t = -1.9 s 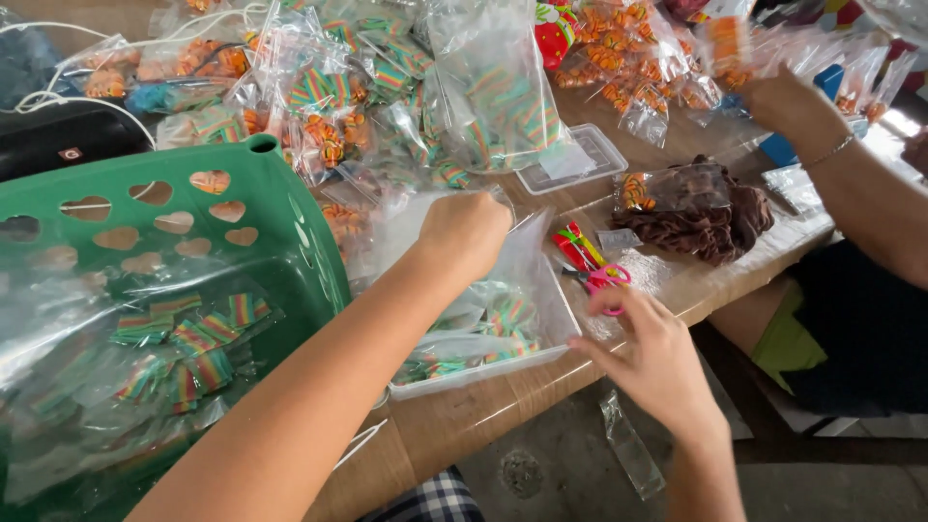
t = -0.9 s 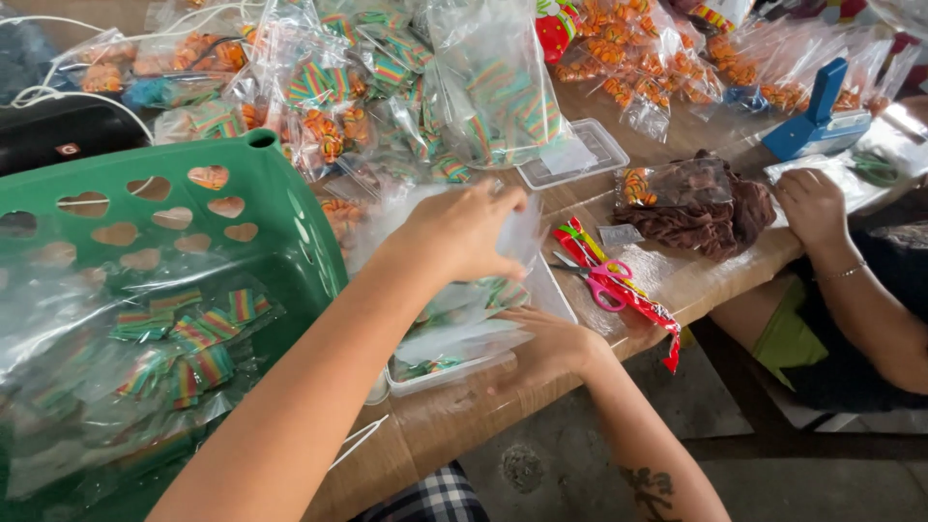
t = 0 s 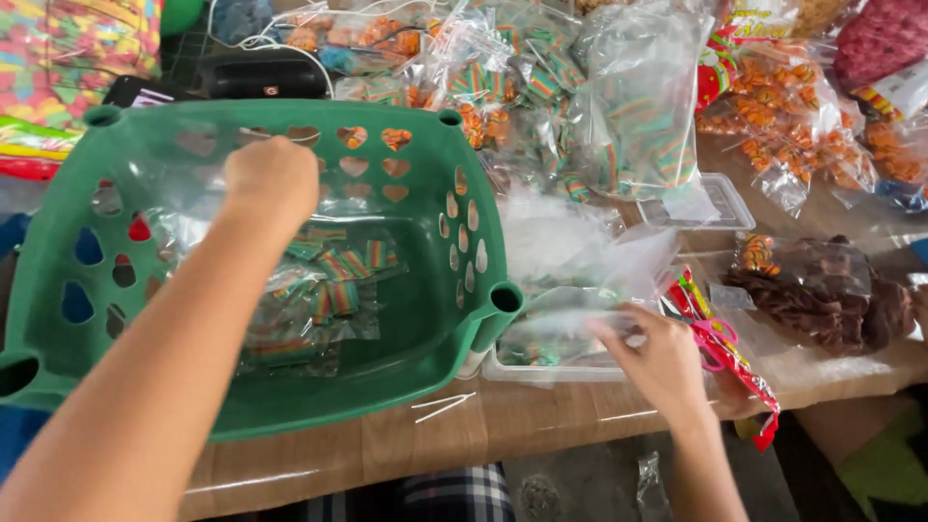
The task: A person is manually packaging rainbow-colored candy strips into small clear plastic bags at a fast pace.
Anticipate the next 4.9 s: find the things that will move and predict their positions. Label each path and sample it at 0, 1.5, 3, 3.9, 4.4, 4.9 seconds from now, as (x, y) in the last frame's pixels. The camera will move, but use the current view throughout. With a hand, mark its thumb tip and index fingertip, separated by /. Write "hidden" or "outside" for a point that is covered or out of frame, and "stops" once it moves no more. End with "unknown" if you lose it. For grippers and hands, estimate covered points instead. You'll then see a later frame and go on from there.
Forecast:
clear bag of rainbow candy strips: (276, 239) (220, 312) outside (126, 355) (131, 375) (164, 337)
small clear candy packet: (355, 268) hidden (284, 242) (282, 73) (308, 80) (294, 55)
stack of clear candy bags: (573, 304) (459, 385) stops
left hand: (292, 183)/(298, 188) (282, 268)/(278, 259) (52, 247)/(52, 223) (256, 286)/(259, 275) (255, 294)/(257, 282) (273, 319)/(274, 316)
right hand: (592, 330)/(609, 317) (311, 272)/(289, 176) (269, 217)/(258, 210) (231, 20)/(217, 24) (236, 54)/(265, 44) (227, 18)/(224, 2)

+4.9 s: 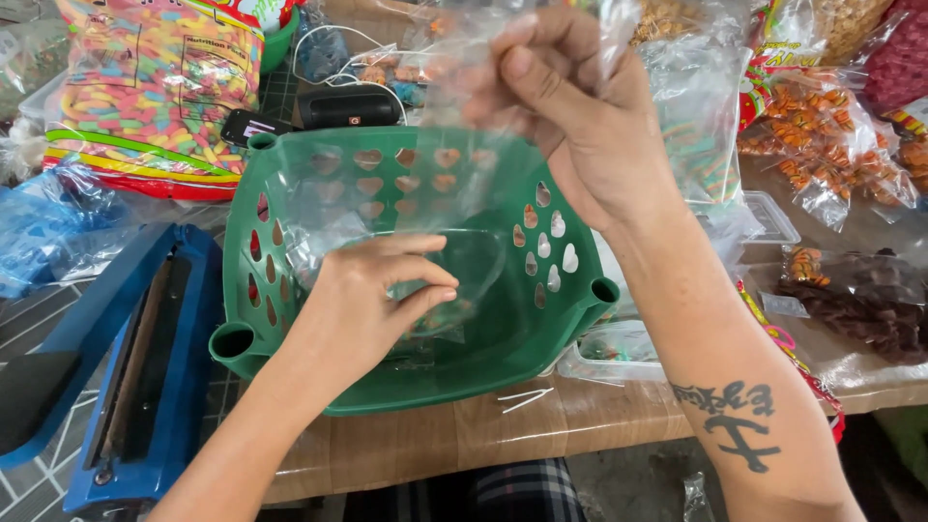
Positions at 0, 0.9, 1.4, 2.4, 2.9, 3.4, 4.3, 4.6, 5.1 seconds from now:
clear bag of rainbow candy strips: (442, 283) (659, 294) (717, 297) (691, 301) (691, 301) (691, 301) hidden hidden hidden
crumpled clear candy packet: hidden hidden hidden (405, 291) (554, 234) (613, 174) hidden hidden hidden
clear bag of rainbow candy strips: hidden hidden hidden hidden hidden (350, 258) (403, 270) (387, 239) (324, 230)
small clear candy packet: hidden hidden hidden hidden hidden hidden (448, 292) (448, 292) (413, 296)
stack of clear candy bags: (624, 341) (670, 324) (685, 318) (669, 300) stops
left hand: (445, 293)/(450, 290) (681, 277)/(665, 267) (667, 284)/(670, 268) (398, 346)/(392, 293) (538, 196)/(551, 214) (379, 239)/(368, 231) (384, 235)/(354, 217) (368, 256)/(346, 237) (272, 207)/(290, 204)
right hand: (511, 62)/(504, 52) (799, 303)/(833, 315) (717, 333)/(711, 328) (774, 328)/(791, 295) (575, 247)/(599, 102) (610, 194)/(614, 183) (396, 205)/(362, 145) (411, 202)/(391, 136) (456, 291)/(446, 299)

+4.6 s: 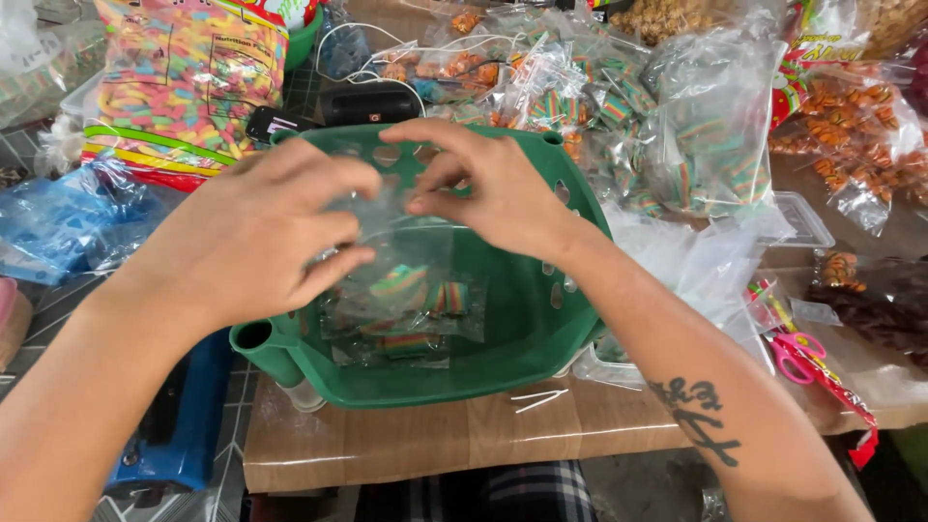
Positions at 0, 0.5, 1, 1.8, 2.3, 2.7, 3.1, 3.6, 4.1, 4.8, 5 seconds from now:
clear bag of rainbow candy strips: (384, 246) (322, 236) (334, 253) (453, 245) (457, 273) (443, 277) (453, 187) (731, 288) (681, 305) hidden hidden
small clear candy packet: (447, 300) (418, 299) (416, 283) (554, 140) (597, 147) (578, 122) (567, 108) hidden hidden hidden hidden
stack of clear candy bags: (682, 290) (682, 290) (682, 290) (682, 290) (682, 290) (682, 290) (682, 290) (763, 322) (830, 348) (675, 333) (710, 339)
left hand: (365, 264)/(343, 243) (269, 213)/(287, 209) (291, 232)/(297, 225) (456, 306)/(464, 306) (478, 324)/(485, 314) (436, 296)/(443, 292) (372, 250)/(383, 246) (616, 253)/(603, 225) (725, 312)/(749, 287) (702, 292)/(733, 267) (753, 283)/(762, 283)
right hand: (409, 209)/(388, 141) (462, 295)/(451, 302) (467, 278)/(460, 291) (566, 27)/(562, 43) (599, 35)/(621, 41) unknown

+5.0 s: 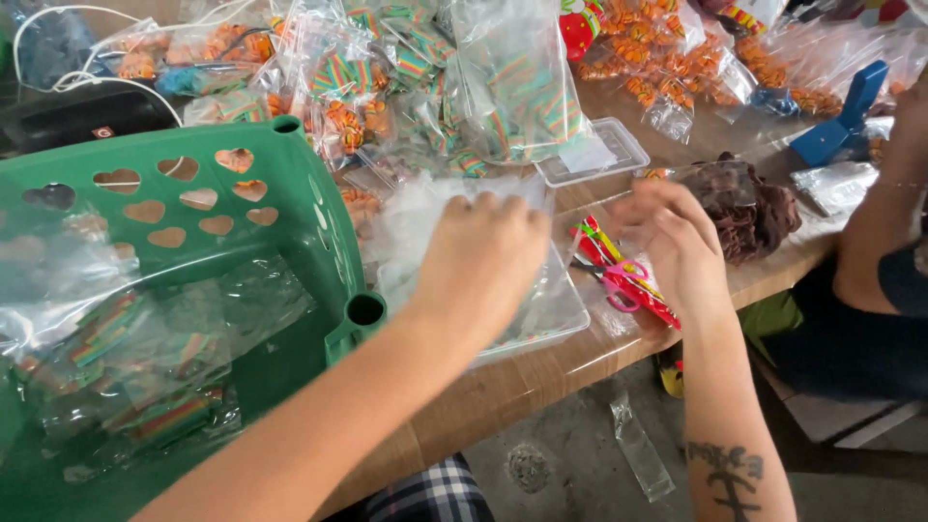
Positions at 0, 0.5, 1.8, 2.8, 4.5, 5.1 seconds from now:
stack of clear candy bags: (522, 304) (484, 285) (507, 308) (538, 330) (507, 320) (455, 330)
clear bag of rainbow candy strips: hidden hidden hidden hidden outside (12, 302)
left hand: (522, 247)/(531, 245) (568, 306)/(572, 305) (441, 264)/(427, 263) (525, 268)/(521, 263) (335, 498)/(347, 478) outside
right hand: (630, 232)/(618, 191) (567, 280)/(557, 269) (520, 291)/(498, 299) (492, 282)/(477, 271) (509, 262)/(491, 252) (254, 402)/(219, 352)

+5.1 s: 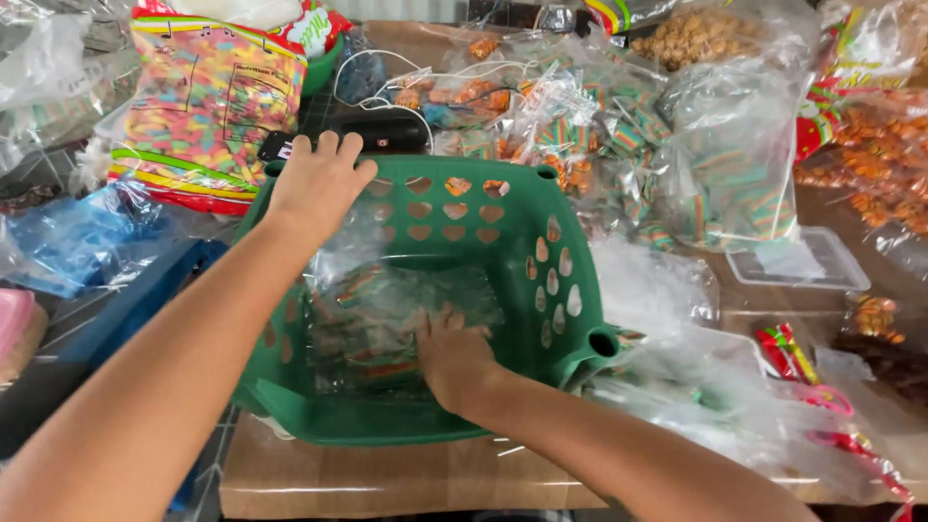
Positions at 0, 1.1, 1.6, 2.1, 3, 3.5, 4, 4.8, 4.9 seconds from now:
clear bag of rainbow candy strips: (348, 246) (351, 202) (349, 211) (381, 217) (436, 215) (439, 256) (447, 229) (450, 178) (504, 141)
small clear candy packet: hidden (369, 319) (373, 323) (392, 361) (484, 130) (528, 133) (504, 62) outside (922, 223)
empty clear plastic packet: (457, 302) (600, 182) hidden hidden hidden hidden hidden hidden hidden
left hand: (327, 199)/(353, 178) (343, 130)/(343, 128) (339, 142)/(349, 131) (375, 178)/(369, 172) (428, 224)/(427, 220) (427, 213)/(426, 210) (435, 231)/(436, 230) (488, 113)/(481, 107) (531, 63)/(519, 62)
right hand: (445, 379)/(430, 328) (600, 183)/(590, 169) (363, 393)/(377, 322) (399, 330)/(377, 309) (508, 159)/(460, 104) (598, 56)/(601, 100) outside/(582, 31) outside outside

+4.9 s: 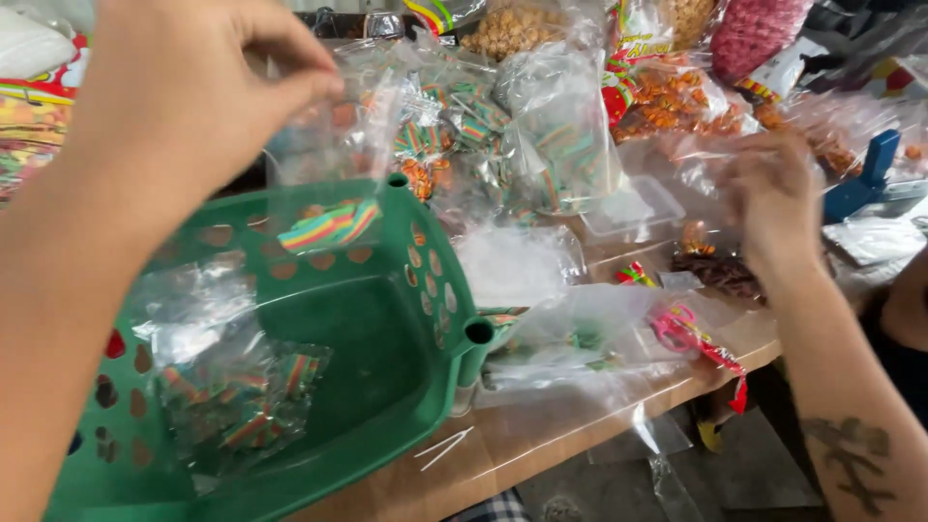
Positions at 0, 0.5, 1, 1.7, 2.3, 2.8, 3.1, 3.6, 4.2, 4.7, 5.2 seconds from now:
stack of clear candy bags: (573, 345) (573, 345) (573, 345) (571, 335) (563, 310) (557, 313) (567, 316) (530, 312) (520, 326) stops
clear bag of rainbow candy strips: (334, 167) (512, 179) (568, 295) (526, 317) hidden hidden hidden hidden hidden hidden hidden
clear bag of rainbow candy strips: hidden hidden hidden (205, 325) (205, 325) (205, 325) (205, 325) (205, 325) (215, 339) (215, 331) (250, 369)
left hand: (332, 87)/(320, 88) (563, 88)/(554, 86) (630, 248)/(626, 250) (547, 384)/(549, 375) (562, 331)/(540, 295) (558, 314)/(549, 284) (559, 318)/(556, 284) (228, 500)/(245, 455) (167, 319)/(187, 320) (155, 333)/(180, 320) (233, 339)/(234, 317)
right hand: (733, 160)/(722, 152) (565, 191)/(562, 194) (608, 281)/(621, 289) (647, 388)/(662, 292) (566, 293)/(581, 253) (557, 285)/(544, 264) (564, 291)/(551, 258) (544, 334)/(524, 289) (554, 330)/(551, 292) (568, 311)/(573, 284) (314, 447)/(300, 277)

